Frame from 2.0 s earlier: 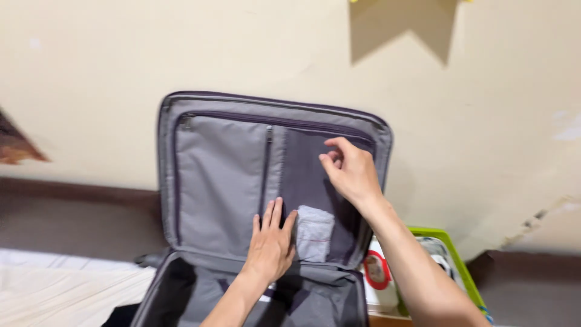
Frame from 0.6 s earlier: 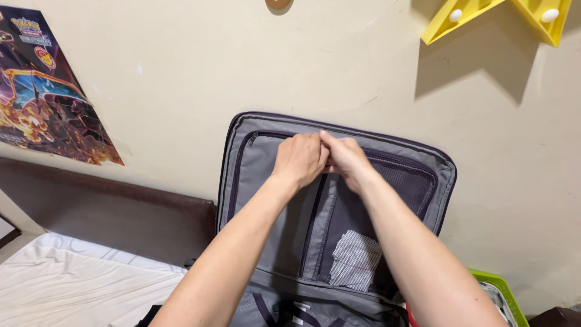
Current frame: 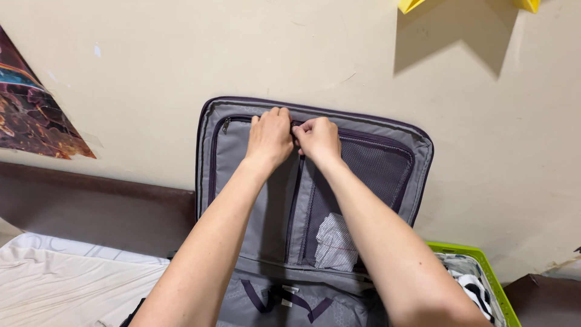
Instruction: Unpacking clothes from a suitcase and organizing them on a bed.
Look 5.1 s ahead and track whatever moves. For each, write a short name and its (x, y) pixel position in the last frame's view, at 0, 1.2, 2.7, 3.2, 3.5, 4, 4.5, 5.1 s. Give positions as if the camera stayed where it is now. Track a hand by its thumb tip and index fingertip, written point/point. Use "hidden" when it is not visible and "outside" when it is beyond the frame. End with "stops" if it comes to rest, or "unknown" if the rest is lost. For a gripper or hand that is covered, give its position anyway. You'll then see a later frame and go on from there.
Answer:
folded white cloth bundle: (336, 243) (359, 240) hidden hidden hidden (299, 294) hidden hidden
left hand: (290, 134)/(287, 123) (357, 200)/(362, 198) unknown
right hand: (294, 127)/(296, 135) (408, 236)/(405, 241) (343, 128)/(342, 137) (233, 120)/(242, 125) (230, 125)/(238, 126) (326, 301)/(328, 284) outside/(482, 324) (295, 144)/(296, 125)

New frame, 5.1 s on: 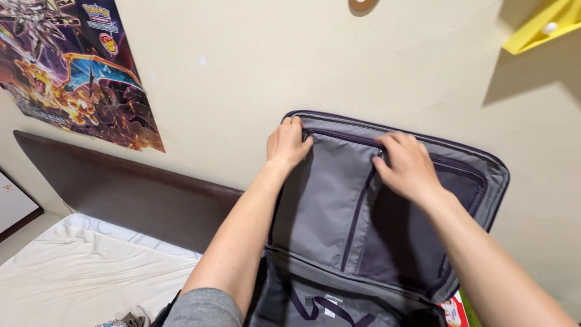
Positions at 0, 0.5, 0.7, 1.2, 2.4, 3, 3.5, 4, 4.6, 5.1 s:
gray and purple zippered suitcase flap: (363, 209) (362, 206) (363, 204) (357, 200) (381, 205) (383, 200) (374, 199) (364, 198) stops
left hand: (307, 137)/(298, 127) (300, 136)/(296, 137) (294, 139)/(289, 142) (293, 132)/(290, 130) (300, 140)/(295, 121) (300, 137)/(295, 129) (298, 139)/(292, 132) (295, 131)/(288, 119) (303, 134)/(297, 130) (304, 128)/(300, 135)
right hand: (376, 161)/(379, 142) (369, 133)/(368, 122) (372, 131)/(369, 125) (356, 126)/(356, 116) (313, 133)/(316, 126) (307, 134)/(311, 125) (306, 135)/(315, 134) (312, 134)/(322, 135) (318, 133)/(322, 138) (312, 132)/(318, 135)

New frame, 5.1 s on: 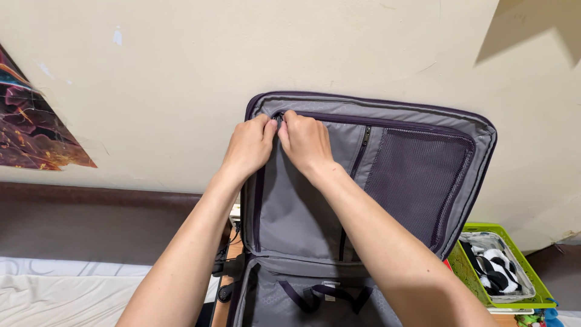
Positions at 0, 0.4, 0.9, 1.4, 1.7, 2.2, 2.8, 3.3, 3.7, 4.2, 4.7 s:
gray and purple zippered suitcase flap: (354, 186) (361, 184) (357, 186) (356, 189) (356, 181) (357, 187) (354, 189) (353, 184) (355, 186) (357, 170) (357, 170)
left hand: (273, 121)/(269, 129) (266, 123)/(267, 130) (269, 122)/(269, 129) (252, 199)/(251, 203) (256, 254)/(255, 263) (289, 111)/(288, 129) (279, 119)/(278, 134) (250, 207)/(251, 219) (255, 248)/(253, 255) (260, 255)/(255, 253) (271, 239)/(257, 234)
right hand: (282, 124)/(290, 126) (291, 111)/(291, 115) (286, 117)/(286, 118) (296, 115)/(298, 119) (296, 110)/(298, 114) (293, 118)/(294, 117) (296, 122)/(295, 116) (300, 117)/(304, 115) (298, 131)/(299, 125) (304, 281)/(304, 271) outside

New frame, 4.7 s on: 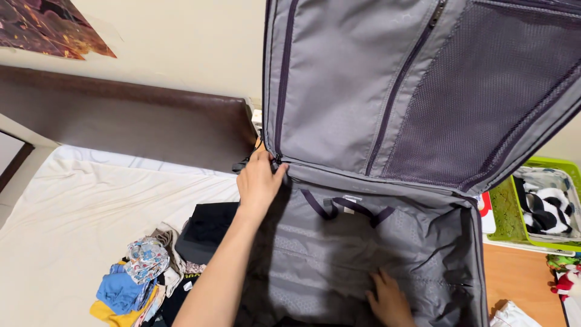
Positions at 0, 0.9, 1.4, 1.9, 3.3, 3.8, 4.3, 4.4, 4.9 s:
left hand: (284, 164)/(268, 158) (288, 213)/(284, 203) (282, 290)/(278, 277) (277, 295)/(274, 284) (258, 301)/(259, 290) (276, 298)/(280, 291) outside outside (194, 321)/(189, 313)
right hand: (368, 289)/(372, 270) (371, 308)/(371, 282) (388, 317)/(379, 287) (395, 320)/(384, 288) unknown

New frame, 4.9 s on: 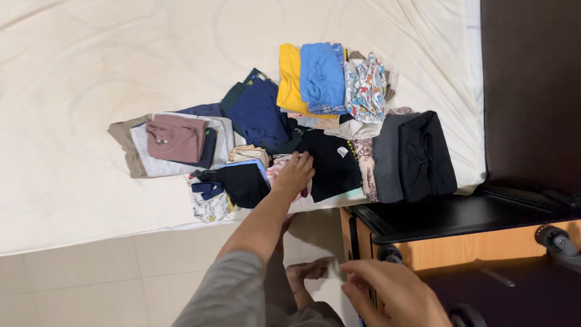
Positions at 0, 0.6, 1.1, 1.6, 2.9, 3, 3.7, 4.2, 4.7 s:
pink and white patterned garment: (278, 170) (293, 193) (305, 204) hidden outside outside outside outside outside
folded maroon garment: (304, 191) (306, 181) (317, 196) hidden outside outside outside stops
left hand: (304, 177)/(309, 167) (286, 189)/(298, 158) (300, 194)/(314, 180) unknown
right hand: (347, 288)/(347, 268) (353, 280)/(355, 263) (352, 272)/(356, 239) outside outside outside outside outside outside

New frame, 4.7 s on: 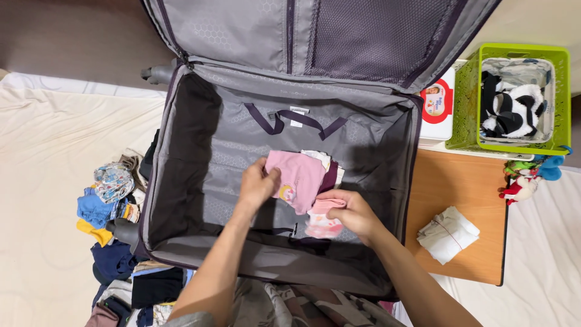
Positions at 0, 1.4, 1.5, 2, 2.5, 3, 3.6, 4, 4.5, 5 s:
pink and white patterned garment: (325, 218) (314, 215) (313, 214) (279, 201) (241, 193) (210, 214) (204, 213) stops
plain pink garment: (295, 179) (253, 171) (253, 170) (258, 181) (253, 171) (223, 213) stops
white floral garment with blue collar: (318, 158) (318, 158) (318, 158) (318, 158) (318, 158) (318, 158) (309, 172) (312, 171) (316, 167) (327, 175)
left hand: (278, 169)/(276, 164) (263, 176)/(255, 165) (272, 177)/(259, 166) (258, 177)/(257, 181) (244, 189)/(248, 171) (204, 205)/(210, 202) (305, 175)/(290, 159) (306, 178)/(294, 165) (314, 181)/(309, 173) (312, 175)/(306, 150)
right hand: (330, 217)/(318, 202) (323, 213)/(318, 198) (323, 213)/(317, 198) (292, 197)/(284, 180) (265, 181)/(267, 155) (325, 183)/(328, 172) (319, 190)/(318, 181) (319, 190)/(317, 180) (336, 175)/(324, 178) (351, 167)/(324, 164)

